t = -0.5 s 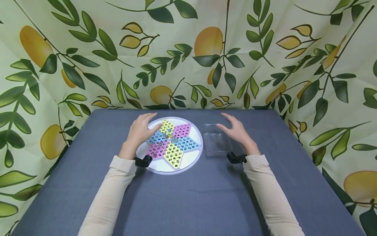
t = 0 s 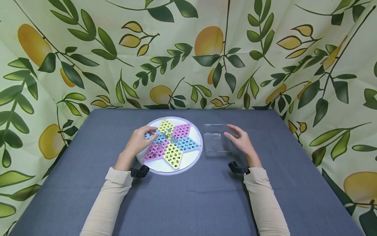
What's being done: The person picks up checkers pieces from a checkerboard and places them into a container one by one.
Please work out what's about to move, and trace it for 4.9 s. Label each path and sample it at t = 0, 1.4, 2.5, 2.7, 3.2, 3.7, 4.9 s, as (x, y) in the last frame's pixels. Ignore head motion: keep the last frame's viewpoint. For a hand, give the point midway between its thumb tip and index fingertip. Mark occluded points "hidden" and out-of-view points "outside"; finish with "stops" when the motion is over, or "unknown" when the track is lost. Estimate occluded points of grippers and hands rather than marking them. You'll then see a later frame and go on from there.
red glass marble: (154, 155) (155, 155) (175, 143) (181, 143) (194, 142) (202, 142) (202, 143)
left hand: (158, 133) (155, 158) (176, 146) (182, 145) (195, 143) (204, 144) (205, 145)
right hand: (229, 129) (227, 138) stops

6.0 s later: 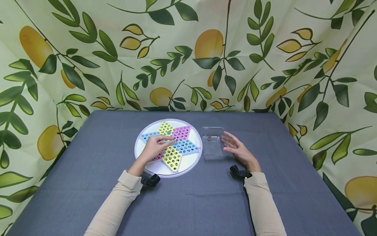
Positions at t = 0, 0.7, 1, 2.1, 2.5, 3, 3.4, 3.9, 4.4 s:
green glass marble: (159, 147) (159, 147) (159, 147) (160, 147) (164, 143) (171, 141) (177, 141) (188, 142) (195, 144)
left hand: (174, 142) (162, 143) (160, 145) (160, 147) (165, 145) (172, 143) (179, 143) (189, 143) (197, 145)

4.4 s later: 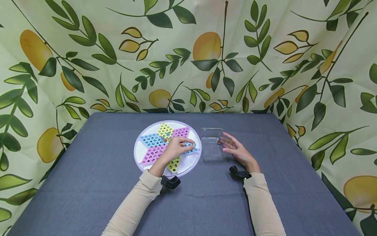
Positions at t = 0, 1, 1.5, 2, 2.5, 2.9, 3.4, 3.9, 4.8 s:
green glass marble: (194, 145) (205, 150) (221, 154) stops
left hand: (196, 146) (208, 152) unknown

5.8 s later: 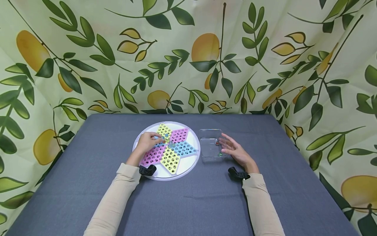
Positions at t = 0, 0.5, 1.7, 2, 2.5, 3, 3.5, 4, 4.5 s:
blue glass marble: (163, 138) (168, 139) (187, 144) (192, 146) (199, 148) (203, 151) (203, 151) (218, 157) (218, 157)
left hand: (163, 139) (169, 139) (187, 145) (192, 148) (201, 150) (205, 153) (206, 154) (205, 154) (202, 151)

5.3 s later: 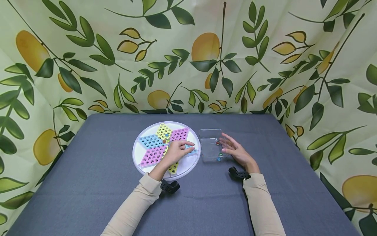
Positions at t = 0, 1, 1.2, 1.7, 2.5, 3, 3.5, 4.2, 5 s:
left hand: (196, 148) (187, 143) (184, 141) (177, 138) (169, 138) (166, 139) stops

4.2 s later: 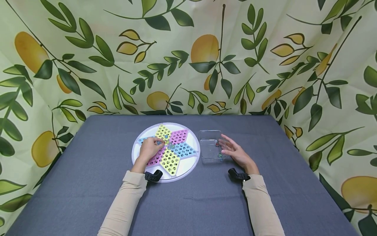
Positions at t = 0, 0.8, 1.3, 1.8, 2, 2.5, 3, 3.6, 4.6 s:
red glass marble: (164, 143) (165, 141) (172, 139) (179, 141) (181, 141) (186, 143) (192, 146) (198, 149) (204, 152)
left hand: (165, 144) (167, 142) (173, 139) (181, 142) (182, 143) (188, 145) (194, 148) (201, 151) (207, 154)

